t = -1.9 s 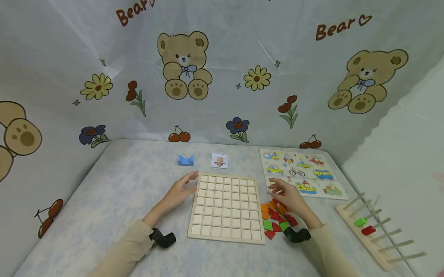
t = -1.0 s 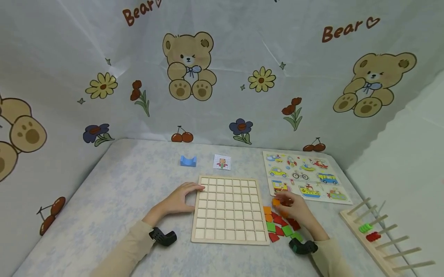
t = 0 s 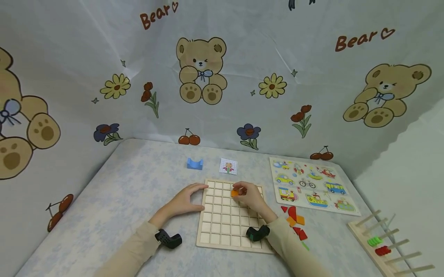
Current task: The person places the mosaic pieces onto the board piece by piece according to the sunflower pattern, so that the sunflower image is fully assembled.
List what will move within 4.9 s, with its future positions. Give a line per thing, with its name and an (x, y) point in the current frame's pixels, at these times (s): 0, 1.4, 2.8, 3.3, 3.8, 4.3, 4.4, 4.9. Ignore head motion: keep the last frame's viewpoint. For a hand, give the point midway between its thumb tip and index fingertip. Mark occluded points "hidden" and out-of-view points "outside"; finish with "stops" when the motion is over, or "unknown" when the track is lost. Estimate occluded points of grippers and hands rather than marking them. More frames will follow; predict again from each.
red triangle tile: hidden hidden hidden (297, 222) (298, 218) (255, 188) (249, 188) (244, 190)
right hand: (236, 193) (288, 199) (307, 208) (299, 220) (298, 215) (257, 188) (249, 187) (245, 188)

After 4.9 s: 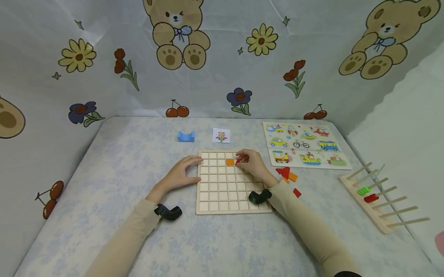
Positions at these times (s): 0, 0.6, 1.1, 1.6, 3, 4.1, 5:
red triangle tile: hidden hidden (278, 170) (230, 160) (222, 163) stops
orange square tile: (293, 177) (293, 177) (293, 177) (293, 177) (291, 172) (241, 168) (222, 170)
right hand: (239, 160) (275, 162) (281, 168) (233, 158) (283, 167) (242, 166) (226, 168)

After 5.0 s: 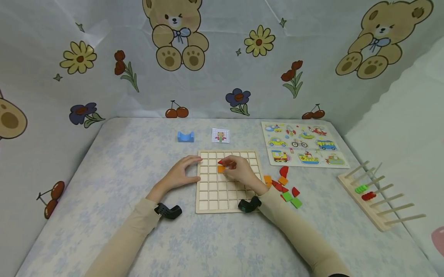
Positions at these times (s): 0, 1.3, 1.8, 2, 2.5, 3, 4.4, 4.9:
orange round tile: (269, 185) (270, 184) (271, 182) (271, 181) (237, 171) (229, 169) stops
orange square tile: (268, 178) (268, 178) (268, 178) (268, 178) (268, 178) (268, 178) (259, 166) (239, 169)
right hand: (225, 167) (272, 182) (273, 181) (272, 179) (238, 171) (227, 167) (259, 164) (240, 167)

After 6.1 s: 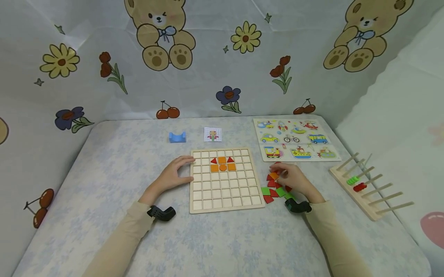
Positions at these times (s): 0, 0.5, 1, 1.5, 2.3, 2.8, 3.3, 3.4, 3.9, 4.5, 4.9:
orange square tile: (274, 175) (266, 172) (226, 174) stops
red triangle tile: (269, 178) (269, 178) (269, 178) (269, 178) (268, 177) (243, 172) (231, 175) stops
right hand: (276, 174) (266, 170) (227, 173) (229, 173) (269, 176) (244, 170) (231, 172) (231, 172) (235, 174) (234, 178) (255, 174)

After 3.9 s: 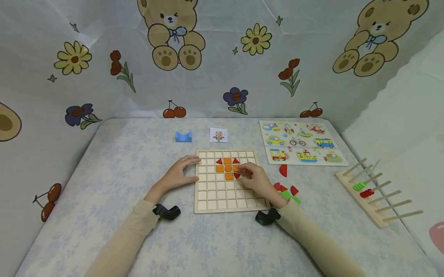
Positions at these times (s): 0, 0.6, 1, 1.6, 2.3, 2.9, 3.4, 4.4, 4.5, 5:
red triangle tile: (284, 189) (284, 189) (284, 189) (284, 189) (281, 187) (245, 178) (220, 177) stops
right hand: (240, 175) (240, 180) (261, 177) (282, 186) (282, 185) (246, 176) (220, 175) (277, 185) (280, 188) (287, 187)

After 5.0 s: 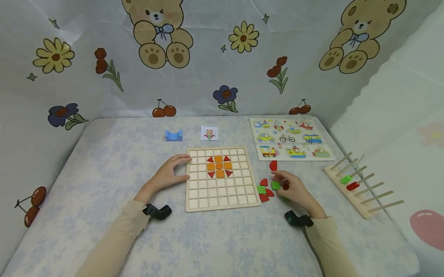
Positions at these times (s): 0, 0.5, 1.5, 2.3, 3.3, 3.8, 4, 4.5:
green square tile: (275, 185) (233, 182) (221, 182) stops
green square tile: (262, 189) (262, 189) (261, 190) (260, 184) (222, 191) stops
green square tile: (286, 197) (286, 197) (286, 197) (286, 197) (286, 197) (284, 196) (266, 190) (224, 198)
right hand: (277, 183) (235, 178) (262, 189) (260, 183) (252, 189) (284, 195) (266, 190) (223, 198)

